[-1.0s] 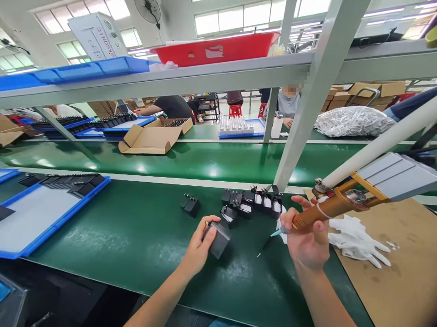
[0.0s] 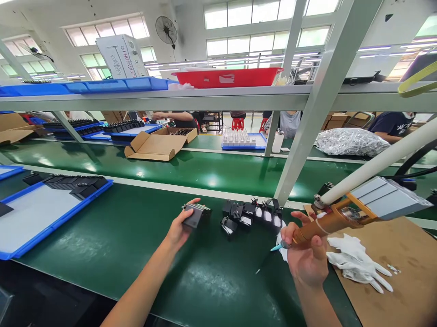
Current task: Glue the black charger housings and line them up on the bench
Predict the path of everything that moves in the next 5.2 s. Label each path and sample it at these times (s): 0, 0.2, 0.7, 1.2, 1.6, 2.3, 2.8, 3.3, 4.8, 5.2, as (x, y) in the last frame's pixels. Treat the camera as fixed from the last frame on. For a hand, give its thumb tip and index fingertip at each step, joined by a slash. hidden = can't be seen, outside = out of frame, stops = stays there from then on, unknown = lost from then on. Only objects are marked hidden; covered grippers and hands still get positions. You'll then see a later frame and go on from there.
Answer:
gold glue dispenser with blue nozzle: (345, 214) (344, 216) (343, 215) (340, 217) (340, 216) (338, 217) (336, 217) (340, 217) (333, 219) (339, 220)
group of black chargers: (196, 215) (204, 226) (206, 230) (204, 227) (207, 190) (220, 171) stops
black charger housing: hidden (316, 189) (316, 189) (316, 189) (316, 189) hidden hidden (243, 214) (239, 275) (242, 281)
left hand: (195, 209)/(200, 200) (184, 212)/(207, 203) (185, 218)/(212, 206) (188, 215)/(212, 205) (208, 185)/(209, 180) (237, 175)/(227, 163) (276, 181)/(273, 176) (228, 226)/(232, 198) (236, 267)/(236, 255) (239, 284)/(241, 263)
right hand: (316, 234)/(310, 217) (316, 234)/(311, 217) (316, 233)/(313, 217) (315, 232)/(311, 217) (317, 234)/(310, 218) (317, 231)/(308, 217) (316, 231)/(307, 217) (311, 234)/(307, 220) (301, 239)/(285, 216) (312, 245)/(287, 218)

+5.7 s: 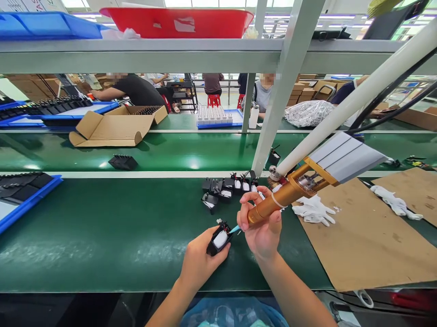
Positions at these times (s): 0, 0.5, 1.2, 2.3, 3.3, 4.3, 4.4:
black charger housing: (219, 240) (219, 239) (226, 237) (214, 236) (222, 238) (183, 190) (184, 190)
left hand: (226, 244)/(224, 230) (225, 243)/(223, 226) (233, 239)/(231, 222) (219, 232)/(223, 224) (226, 238)/(226, 229) (187, 192)/(184, 180) (188, 189)/(187, 178)
right hand: (277, 209)/(259, 191) (278, 208)/(259, 188) (272, 213)/(251, 201) (285, 204)/(264, 184) (285, 205)/(268, 187) (283, 199)/(274, 184) (284, 198)/(274, 184)

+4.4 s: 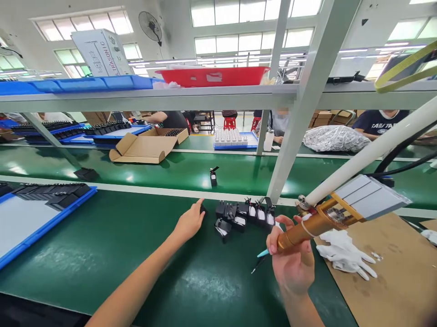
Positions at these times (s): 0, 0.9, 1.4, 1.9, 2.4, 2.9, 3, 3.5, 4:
gold glue dispenser with blue nozzle: (329, 216) (333, 216) (331, 219) (331, 219) (328, 227) (331, 231) (330, 231) (322, 229) (326, 231)
black charger housing: (214, 179) (200, 191) (226, 282) (225, 278) (227, 279) (229, 282) (228, 281) (238, 280) (238, 276)
left hand: (202, 212)/(202, 199) (206, 198)/(200, 180) (225, 297)/(240, 261) (221, 266)/(224, 258) (235, 287)/(230, 270) (236, 291)/(233, 274) (235, 290)/(232, 271) (245, 287)/(242, 264) (244, 285)/(241, 262)
right hand: (307, 239)/(295, 219) (308, 239)/(295, 221) (306, 243)/(295, 224) (306, 245)/(293, 228) (304, 259)/(279, 230) (306, 262)/(279, 240) (306, 262)/(278, 233) (297, 258)/(271, 232) (305, 264)/(273, 232)

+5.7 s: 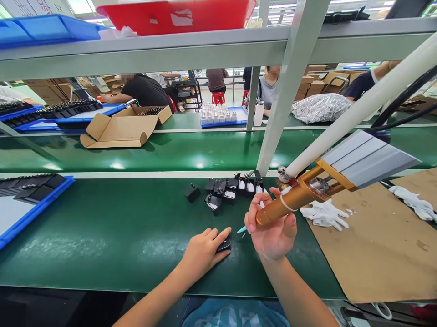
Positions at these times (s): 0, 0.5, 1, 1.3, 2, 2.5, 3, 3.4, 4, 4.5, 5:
gold glue dispenser with blue nozzle: (314, 183) (316, 183) (314, 183) (313, 183) (311, 183) (311, 182) (312, 181) (312, 181) (307, 185) stops
black charger housing: (223, 244) (218, 241) (211, 246) (176, 212) (186, 187) stops
black charger housing: (213, 203) (213, 203) (213, 203) (213, 203) (213, 203) (213, 203) (216, 232) (217, 234) (223, 242) (222, 242) (227, 240)
left hand: (227, 249)/(230, 230) (219, 234)/(223, 220) (203, 232)/(219, 219) (176, 205)/(176, 196) (186, 183)/(191, 177) (219, 211)/(212, 188) (218, 245)/(221, 210) (217, 233)/(218, 223) (227, 247)/(226, 235) (227, 246)/(227, 232) (235, 243)/(233, 228)
right hand: (292, 213)/(271, 194) (293, 211)/(273, 193) (294, 209)/(275, 191) (293, 209)/(275, 191) (293, 207)/(275, 191) (294, 208)/(276, 193) (293, 208)/(276, 194) (292, 210)/(274, 192) (286, 215)/(265, 197) (287, 216)/(261, 198) (279, 218)/(255, 200)

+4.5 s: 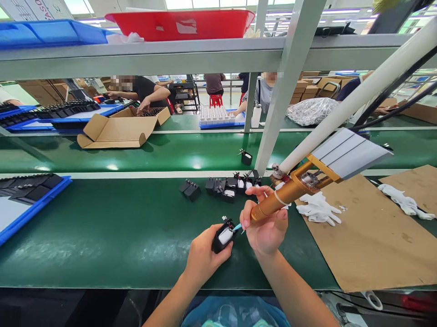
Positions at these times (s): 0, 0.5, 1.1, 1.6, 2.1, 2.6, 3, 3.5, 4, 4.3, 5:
black charger housing: (223, 236) (229, 234) (221, 233) (221, 231) (225, 231) (226, 232) (216, 231) (208, 222) (190, 189) (196, 197) (196, 197)
black charger housing: (247, 158) (247, 158) (247, 158) (247, 158) (247, 158) (247, 158) (247, 158) (247, 158) (247, 158) (168, 152) (184, 196)
left hand: (227, 242)/(227, 228) (236, 239)/(234, 224) (224, 239)/(225, 222) (222, 224)/(228, 217) (227, 230)/(230, 224) (227, 231)/(227, 223) (211, 214)/(218, 213) (208, 213)/(210, 203) (201, 191)/(199, 182) (175, 157)/(166, 154) (188, 217)/(184, 187)
right hand: (285, 208)/(261, 192) (277, 209)/(256, 194) (287, 207)/(261, 187) (294, 203)/(272, 187) (293, 203)/(273, 189) (293, 202)/(273, 189) (292, 200)/(274, 188) (292, 201)/(274, 187) (292, 201)/(274, 186) stops

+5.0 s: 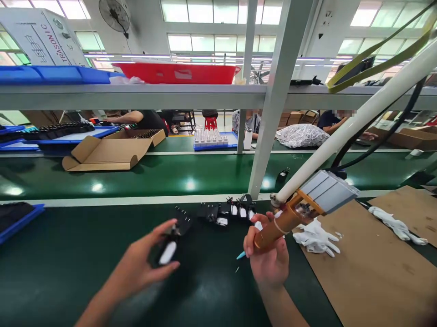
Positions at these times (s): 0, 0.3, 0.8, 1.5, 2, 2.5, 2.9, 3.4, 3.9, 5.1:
gold glue dispenser with blue nozzle: (296, 211) (298, 210) (293, 217) (294, 221) (285, 217) (288, 217) (293, 213) (297, 212) (298, 211) (301, 215)
black charger housing: (166, 252) (203, 296) (207, 297) (205, 308) (209, 298) (208, 291) (196, 292) (209, 281) (213, 281) (211, 293)
left hand: (175, 256)/(173, 218) (208, 301)/(217, 257) (214, 291)/(213, 266) (216, 294)/(215, 272) (226, 284)/(223, 264) (223, 282)/(220, 260) (207, 285)/(208, 260) (206, 272)/(215, 262) (210, 279)/(217, 257) (204, 260)/(212, 256)
right hand: (282, 235)/(266, 219) (281, 237)/(267, 218) (273, 250)/(255, 225) (277, 257)/(255, 228) (267, 254)/(246, 229) (276, 255)/(249, 225) (280, 244)/(259, 223) (283, 242)/(264, 224) (284, 241)/(265, 225) (285, 245)/(266, 226)

